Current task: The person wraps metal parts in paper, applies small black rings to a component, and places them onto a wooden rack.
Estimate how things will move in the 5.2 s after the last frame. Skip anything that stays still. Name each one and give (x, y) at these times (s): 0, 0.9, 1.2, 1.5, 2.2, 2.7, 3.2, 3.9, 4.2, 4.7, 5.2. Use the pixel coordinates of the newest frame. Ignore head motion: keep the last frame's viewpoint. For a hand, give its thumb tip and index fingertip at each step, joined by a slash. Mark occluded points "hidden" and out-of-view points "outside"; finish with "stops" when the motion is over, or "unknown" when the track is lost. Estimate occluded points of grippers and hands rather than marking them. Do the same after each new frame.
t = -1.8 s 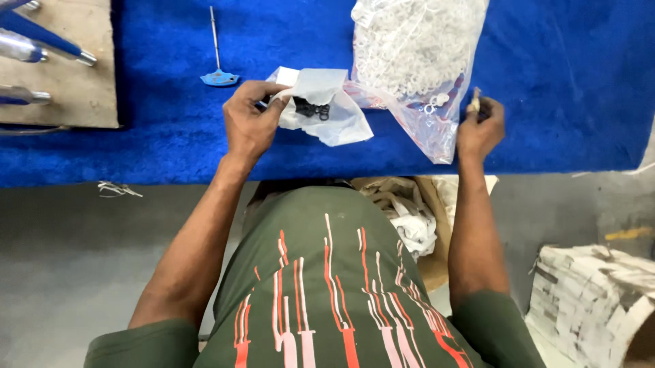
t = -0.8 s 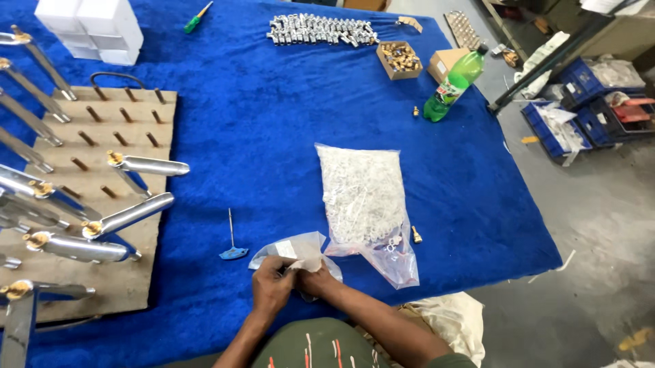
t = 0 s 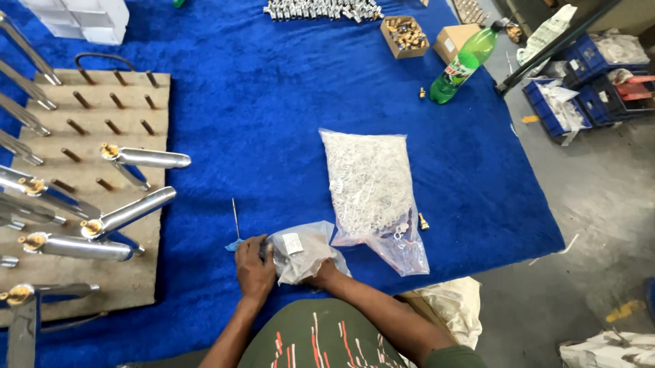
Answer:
small translucent plastic bag: (304, 251) (307, 252) (297, 248) (281, 239) (271, 218) (275, 214) (263, 204) (269, 210) (267, 208) (288, 216) (305, 219)
left hand: (270, 247)/(264, 236) (269, 244)/(262, 248) (266, 249)/(261, 252) (252, 248)/(248, 254) (224, 233)/(217, 238) (225, 231)/(223, 239) (228, 229)/(226, 236) (228, 228)/(225, 235) (228, 237)/(226, 243) (254, 258)/(253, 251) (266, 245)/(275, 239)
right hand: (298, 275)/(294, 260) (307, 275)/(298, 261) (303, 264)/(304, 261) (292, 257)/(289, 252) (330, 269)/(333, 247) (330, 240)/(319, 224) (265, 218)/(255, 202) (345, 219)/(340, 218) (342, 224)/(338, 217) (317, 220)/(312, 216) (334, 218)/(336, 210)

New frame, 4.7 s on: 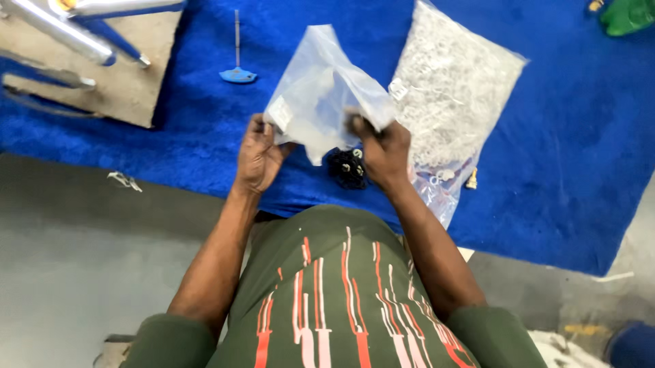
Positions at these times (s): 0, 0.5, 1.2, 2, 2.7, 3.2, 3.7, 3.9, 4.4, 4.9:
small translucent plastic bag: (325, 97) (337, 111) (321, 127) (384, 127) (364, 104) (335, 58) (302, 26) (301, 23) (310, 35) (310, 35)
bunch of small black rings: (348, 169) (348, 169) (348, 169) (348, 169) (348, 169) (348, 169) (348, 169) (348, 169) (337, 148) (347, 154)
left hand: (268, 128)/(270, 119) (287, 119)/(300, 117) (301, 107)/(304, 111) (345, 84)/(343, 81) (326, 60)/(323, 59) (300, 13)/(295, 17) (273, 1)/outside (283, 14)/outside (286, 104)/(283, 90) (287, 112)/(286, 104)
right hand: (357, 119)/(354, 111) (379, 126)/(385, 118) (328, 146)/(326, 128) (314, 133)/(323, 104) (303, 131)/(307, 113) (352, 134)/(355, 130) (387, 145)/(388, 136) (380, 148)/(379, 141) (347, 132)/(351, 131) (373, 147)/(372, 138)

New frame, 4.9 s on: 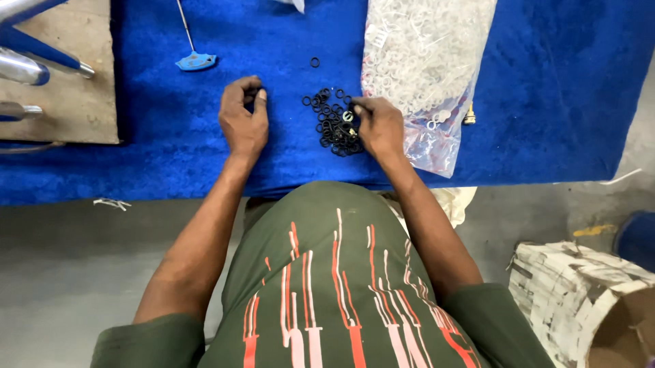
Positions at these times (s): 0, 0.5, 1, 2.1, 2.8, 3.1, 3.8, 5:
left hand: (260, 92)/(257, 83) (261, 97)/(257, 92) (324, 143)/(325, 145) (303, 120)/(299, 118) (279, 102)/(277, 103) (304, 112)/(303, 109) (299, 122)/(299, 120) (279, 126)/(281, 138)
right hand: (360, 107)/(357, 98) (357, 95)/(357, 90) (338, 148)/(331, 138) (356, 116)/(355, 107) (320, 93)/(321, 89) (314, 107)/(313, 103) (313, 118)/(314, 125) (313, 160)/(315, 155)

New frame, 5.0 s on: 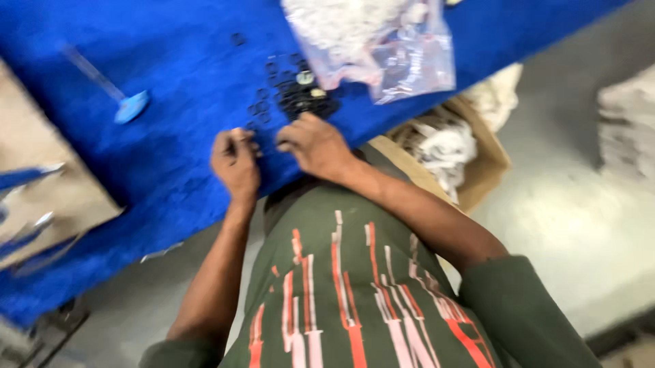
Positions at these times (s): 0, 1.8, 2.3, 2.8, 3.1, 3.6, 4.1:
bundle of paper-wrapped metal spouts: hidden (450, 141) (434, 144) (495, 156) (618, 145) (603, 42) outside
right hand: (284, 147)/(284, 142) (449, 125)/(437, 134) (440, 134)/(438, 138) (497, 156)/(501, 154) (642, 151)/(654, 128) (578, 70)/(602, 43) (556, 42)/(644, 11)

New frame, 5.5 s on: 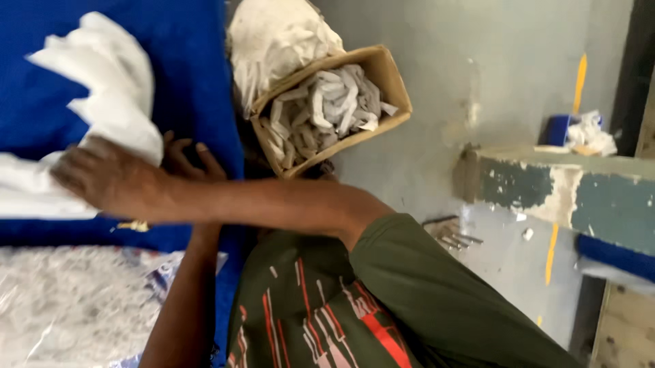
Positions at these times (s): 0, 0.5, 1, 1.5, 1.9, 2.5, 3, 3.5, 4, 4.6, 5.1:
bundle of paper-wrapped metal spouts: (107, 128) (114, 171) stops
paper-wrapped curved metal spout: hidden hidden hidden hidden hidden hidden (377, 86) (430, 94) (405, 181) (346, 194) (342, 234)
left hand: (198, 143)/(188, 142) (208, 142)/(196, 141) (327, 95)/(318, 88) (333, 102)/(327, 95) (333, 99)/(326, 89) (331, 100)/(324, 86) (335, 107)/(326, 89) (351, 131)/(330, 94) (410, 143)/(406, 130) (311, 155)/(309, 144) (287, 209)/(273, 203)
right hand: (94, 191)/(59, 171) (345, 171)/(344, 165) (369, 142)/(369, 141) (369, 98)/(373, 95) (357, 84)/(358, 81) (360, 80)/(360, 74) (385, 95)/(389, 88) (462, 123)/(452, 128) (411, 197)/(402, 216) (386, 197)/(355, 214) (371, 245)/(368, 235)

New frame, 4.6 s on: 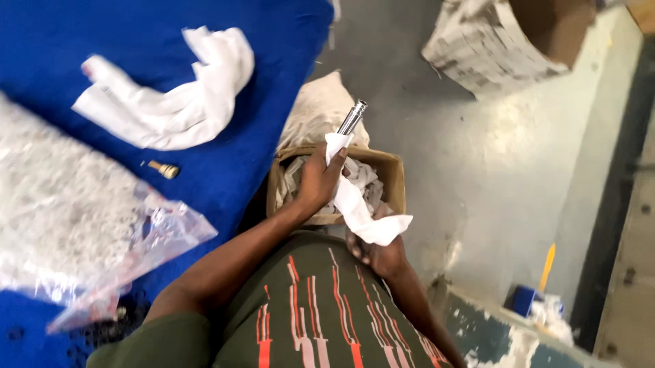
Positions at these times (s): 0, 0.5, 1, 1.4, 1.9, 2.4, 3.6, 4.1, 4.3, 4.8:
paper-wrapped curved metal spout: (350, 199) (330, 233) (312, 276) (93, 324) outside outside stops
paper-wrapped metal spout with pink mark: hidden hidden hidden hidden (164, 122) (148, 9) (84, 313) (123, 259) (107, 236) (65, 209)
left hand: (343, 152)/(343, 149) (300, 192)/(289, 185) (243, 257)/(245, 247) outside outside outside outside/(9, 348) (34, 286)/(56, 284) (6, 253)/(33, 252) outside
right hand: (379, 213)/(349, 218) (353, 244)/(352, 239) (346, 262)/(336, 244) (286, 239)/(283, 231) (143, 116)/(146, 89) outside (82, 267)/(80, 256) (102, 116)/(99, 94) (91, 156)/(82, 114) (42, 121)/(50, 120)

